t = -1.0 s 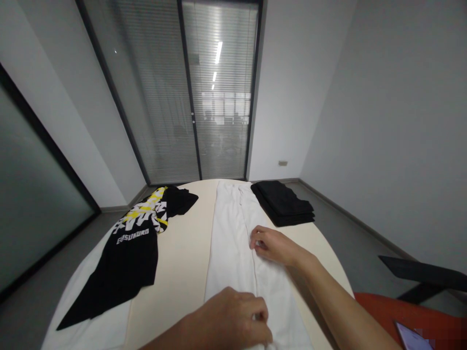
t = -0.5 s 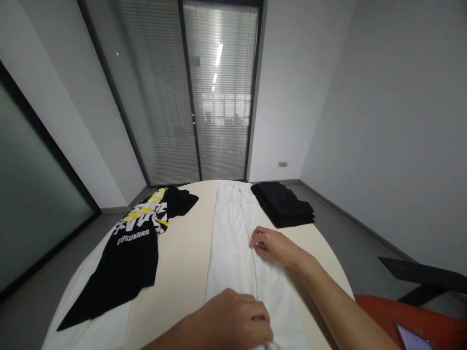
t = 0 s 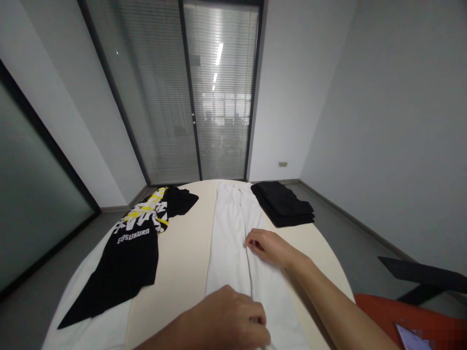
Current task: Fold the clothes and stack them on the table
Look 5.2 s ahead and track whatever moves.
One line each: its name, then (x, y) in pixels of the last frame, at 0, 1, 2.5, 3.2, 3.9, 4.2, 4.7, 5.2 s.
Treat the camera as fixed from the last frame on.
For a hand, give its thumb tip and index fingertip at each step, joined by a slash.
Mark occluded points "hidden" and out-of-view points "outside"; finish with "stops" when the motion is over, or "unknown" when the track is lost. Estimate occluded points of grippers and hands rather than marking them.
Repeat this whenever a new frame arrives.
left hand: (256, 343)/(257, 340) outside (253, 329)/(253, 316) (250, 308)/(256, 307) (251, 309)/(253, 309) (251, 310)/(253, 310) (246, 303)/(257, 269) (238, 276)/(239, 248)
right hand: (253, 245)/(246, 246) (252, 257)/(244, 250) (242, 227)/(243, 226) (243, 218)/(239, 215) (244, 216)/(242, 217) (243, 214)/(239, 214) (244, 221)/(241, 213) (238, 226)/(239, 215)

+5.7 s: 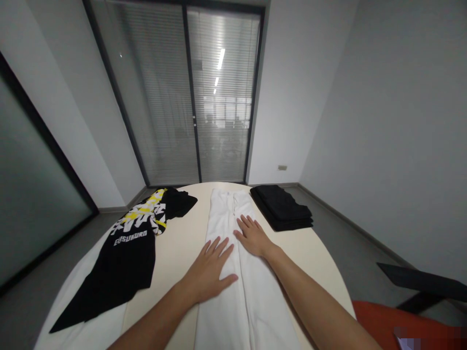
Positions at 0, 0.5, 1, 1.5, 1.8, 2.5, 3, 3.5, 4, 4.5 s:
white trousers: (241, 262) (241, 262) (236, 250) (235, 250) (235, 250) (235, 251) (235, 248) (234, 239) (234, 234) (233, 229)
left hand: (235, 278)/(235, 249) (238, 286)/(240, 252) (245, 317)/(250, 267) outside/(270, 314) (254, 348)/(278, 330) (252, 342)/(245, 340) (244, 296)/(249, 292) (241, 276)/(235, 262) (230, 249)/(229, 239) (223, 256)/(218, 234)
right hand: (235, 232)/(238, 220) (235, 236)/(236, 222) (236, 236)/(237, 223) (238, 240)/(238, 226) (238, 240)/(238, 226) (244, 243)/(241, 234) (246, 248)/(253, 256) (245, 291)/(242, 273) (243, 271)/(238, 261) (240, 238)/(239, 236)

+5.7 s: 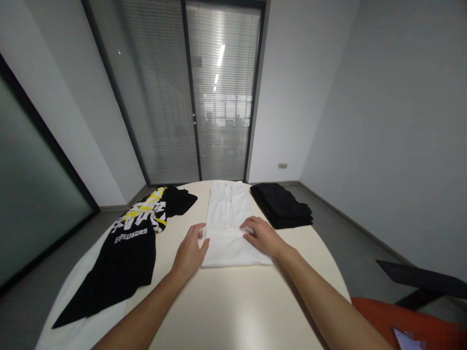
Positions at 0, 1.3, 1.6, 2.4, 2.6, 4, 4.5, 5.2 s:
white trousers: (232, 226) (229, 254) (229, 255) (229, 269) (228, 259) (229, 272) stops
left hand: (206, 238)/(207, 227) (211, 272)/(216, 262) (206, 275)/(207, 266) (201, 293)/(203, 288) (209, 263)/(209, 261) (215, 266)/(227, 256) (217, 260)/(228, 248) (201, 253)/(205, 246)
right hand: (246, 234)/(241, 228) (246, 293)/(244, 284) (253, 278)/(253, 265) (254, 290)/(256, 279) (248, 257)/(248, 255) (239, 266)/(233, 253) (235, 261)/(230, 257) (242, 244)/(237, 239)

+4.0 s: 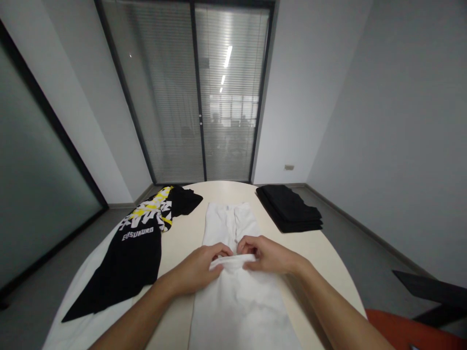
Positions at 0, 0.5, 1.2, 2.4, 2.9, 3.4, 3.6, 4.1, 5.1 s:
white trousers: (235, 276) (235, 278) (235, 276) (235, 264) (237, 288) stops
left hand: (220, 269)/(232, 260) (222, 263)/(233, 251) (205, 255)/(210, 247) (207, 235)/(207, 225) (211, 263)/(214, 248) (206, 242)/(214, 235) (211, 250)/(215, 245) (211, 257)/(219, 258) (214, 250)/(225, 247)
right hand: (245, 271)/(239, 256) (240, 265)/(235, 260) (248, 248)/(242, 242) (256, 231)/(255, 228) (258, 255)/(257, 253) (258, 240)/(252, 236) (253, 249)/(249, 243) (247, 249)/(240, 237) (238, 240)/(236, 237)

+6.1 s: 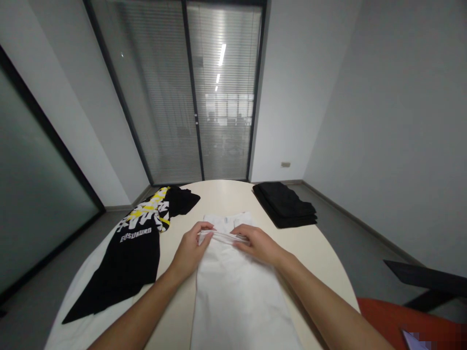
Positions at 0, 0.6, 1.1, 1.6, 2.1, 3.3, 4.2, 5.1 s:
left hand: (212, 232)/(213, 228) (203, 241)/(203, 229) (204, 233)/(204, 225) (209, 243)/(210, 236) (207, 229)/(204, 219) (206, 230)/(204, 218) (205, 237)/(203, 226) (221, 252)/(223, 234)
right hand: (234, 243)/(230, 236) (247, 235)/(246, 228) (252, 227)/(250, 227) (257, 242)/(255, 242) (251, 227)/(247, 223) (253, 222)/(251, 213) (254, 229)/(254, 220) (246, 260)/(239, 229)

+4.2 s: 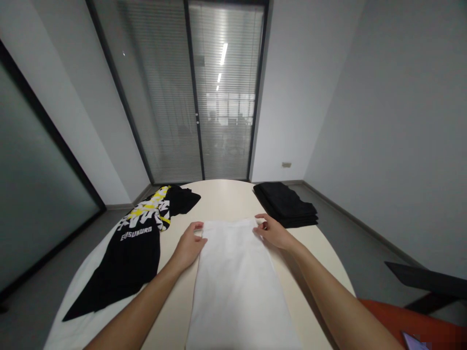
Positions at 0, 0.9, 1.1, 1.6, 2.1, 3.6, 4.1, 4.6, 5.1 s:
white trousers: (235, 283) (237, 279) (237, 280) (238, 290) stops
left hand: (206, 236)/(203, 225) (221, 252)/(223, 233) (223, 261)/(226, 239) (211, 241)/(212, 227) (205, 245)/(213, 250) (215, 245)/(220, 235) (213, 248)/(224, 251) (218, 258)/(225, 240) (213, 238)/(216, 238)
right hand: (255, 229)/(255, 219) (247, 260)/(240, 229) (249, 268)/(240, 235) (245, 235)/(241, 228) (250, 239)/(244, 234) (250, 257)/(241, 239) (241, 239)/(236, 236) (233, 240)/(233, 239) (232, 258)/(227, 233)

